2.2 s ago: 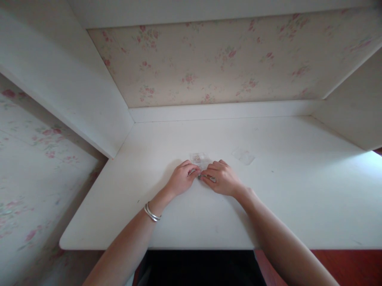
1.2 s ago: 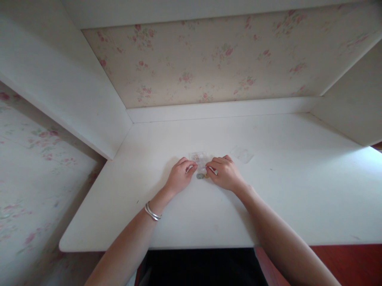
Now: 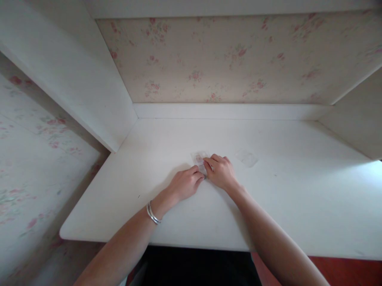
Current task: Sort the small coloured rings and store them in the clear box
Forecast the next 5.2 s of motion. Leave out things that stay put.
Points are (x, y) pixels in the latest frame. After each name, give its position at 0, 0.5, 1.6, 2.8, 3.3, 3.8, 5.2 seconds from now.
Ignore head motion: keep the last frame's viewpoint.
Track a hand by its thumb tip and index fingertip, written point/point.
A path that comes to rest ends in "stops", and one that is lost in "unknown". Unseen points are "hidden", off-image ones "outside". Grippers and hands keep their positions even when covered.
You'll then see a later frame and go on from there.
small blue ring: (203, 177) (203, 177) (203, 177) (203, 177) (203, 177) (203, 177) (201, 166)
small blue ring: (205, 176) (204, 177) (198, 166) hidden hidden hidden hidden
left hand: (203, 179)/(203, 180) (203, 177)/(204, 178) (195, 166)/(196, 162) (203, 180)/(204, 181) (203, 180)/(203, 182) (197, 165)/(198, 167) (194, 165)/(196, 166)
right hand: (206, 162)/(203, 162) (212, 160)/(208, 158) (208, 172)/(205, 172) (205, 165)/(203, 166) (211, 162)/(209, 163) (211, 166)/(208, 167) (205, 165)/(202, 165)

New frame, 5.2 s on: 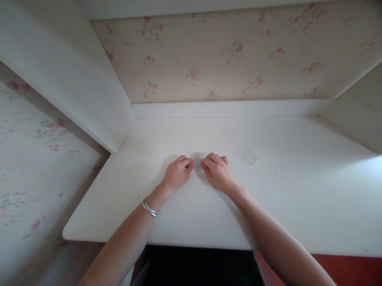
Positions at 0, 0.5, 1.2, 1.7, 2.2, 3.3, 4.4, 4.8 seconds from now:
small yellow ring: (209, 174) (209, 174) (209, 174) (208, 173) (207, 172) (211, 156) hidden hidden
small yellow ring: hidden hidden hidden hidden (207, 177) (207, 176) (203, 162) hidden
left hand: (193, 164)/(195, 165) (198, 171)/(200, 168) (197, 170)/(199, 170) (198, 170)/(199, 168) (200, 171)/(201, 171) (206, 182)/(205, 184) (203, 164)/(202, 166) (206, 154)/(206, 156)
right hand: (204, 164)/(201, 164) (214, 165)/(212, 169) (212, 175)/(210, 179) (209, 177)/(208, 181) (210, 172)/(207, 175) (213, 156)/(210, 157) (212, 176)/(210, 180) (213, 178)/(215, 184)

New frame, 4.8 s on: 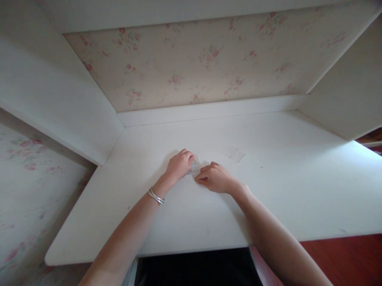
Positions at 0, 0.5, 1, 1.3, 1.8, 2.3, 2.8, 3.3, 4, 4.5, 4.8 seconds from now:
small yellow ring: (196, 180) (195, 171) (194, 159) (193, 162) (193, 162) hidden hidden hidden hidden hidden hidden
small yellow ring: hidden (196, 179) (196, 179) (196, 179) (196, 179) (196, 181) (195, 173) (195, 159) stops
left hand: (193, 157)/(193, 159) (192, 171)/(192, 172) (196, 180)/(197, 181) (197, 181)/(198, 183) (192, 172)/(193, 173) (192, 158)/(194, 159) (189, 168)/(191, 168) (199, 180)/(201, 183) (203, 181)/(206, 177) (203, 181)/(204, 182) (202, 181)/(203, 182)
right hand: (201, 180)/(204, 186) (198, 172)/(196, 174) (197, 158)/(194, 160) (201, 157)/(198, 158) (202, 170)/(200, 172) (200, 181)/(201, 186) (199, 173)/(197, 177) (197, 157)/(194, 158) (212, 168)/(208, 170) (212, 176)/(204, 179) (212, 174)/(205, 177)

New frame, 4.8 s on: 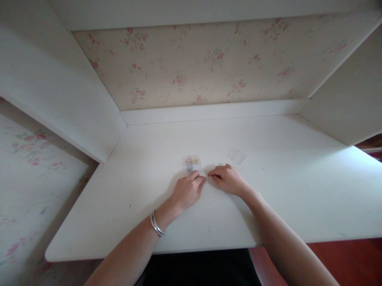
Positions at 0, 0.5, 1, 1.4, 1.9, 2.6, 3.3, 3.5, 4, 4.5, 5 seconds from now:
clear plastic box: (192, 164) (192, 164) (192, 164) (192, 164) (192, 164) (192, 164) (192, 164) (192, 164) (194, 166) (197, 168) (198, 170)
clear plastic lid: (235, 155) (235, 155) (235, 155) (235, 155) (235, 155) (235, 155) (235, 155) (235, 155) (236, 156) (231, 156) (204, 166)
small green ring: (205, 178) (197, 167) (196, 168) hidden hidden hidden hidden hidden hidden hidden hidden
small green ring: hidden (204, 179) (205, 178) (202, 167) hidden hidden hidden hidden hidden hidden hidden
small green ring: hidden hidden hidden (206, 180) (209, 184) (206, 183) (198, 167) (197, 168) hidden hidden hidden
left hand: (205, 181)/(206, 182) (198, 169)/(200, 169) (186, 166)/(188, 165) (203, 181)/(205, 184) (208, 186)/(206, 187) (205, 183)/(205, 185) (194, 167)/(196, 166) (182, 162)/(182, 160) (189, 168)/(187, 160) (193, 171)/(192, 163) (203, 180)/(195, 160)
right hand: (215, 175)/(208, 177) (210, 181)/(204, 181) (208, 179)/(206, 183) (205, 168)/(201, 169) (208, 166)/(205, 167) (210, 167)/(206, 169) (214, 164)/(211, 165) (224, 158)/(224, 154) (229, 157)/(233, 150) (240, 147)/(236, 150) (214, 159)/(211, 155)

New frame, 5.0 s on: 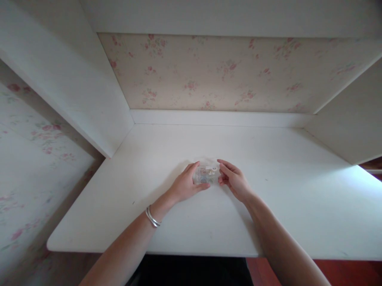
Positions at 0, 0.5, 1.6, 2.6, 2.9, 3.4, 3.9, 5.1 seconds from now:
clear plastic box: (204, 174) (205, 175) (204, 178) (206, 182) (205, 182) (205, 181) (206, 182) (262, 160)
clear plastic lid: (210, 171) (207, 172) (206, 176) (206, 180) (206, 180) (206, 179) (206, 180) (262, 159)
left hand: (209, 185)/(202, 163) (206, 186)/(203, 163) (203, 189)/(202, 167) (202, 171)/(200, 173) (201, 172)/(199, 173) (207, 187)/(204, 169) (206, 195)/(206, 173) (210, 184)/(208, 176)
right hand: (221, 164)/(217, 161) (214, 170)/(213, 164) (214, 173)/(210, 168) (212, 176)/(208, 170) (211, 176)/(208, 171) (212, 176)/(208, 171) (212, 176)/(208, 171) (256, 156)/(266, 150)

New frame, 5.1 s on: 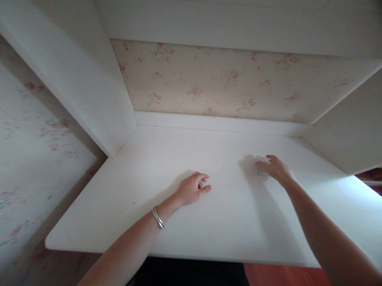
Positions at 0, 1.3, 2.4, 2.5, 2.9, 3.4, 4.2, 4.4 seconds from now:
clear plastic box: (263, 166) (270, 169) stops
clear plastic lid: (263, 164) (270, 168) stops
left hand: (211, 187)/(210, 179) (198, 181)/(207, 177) stops
right hand: (256, 161)/(266, 157) (199, 179)/(195, 182) stops

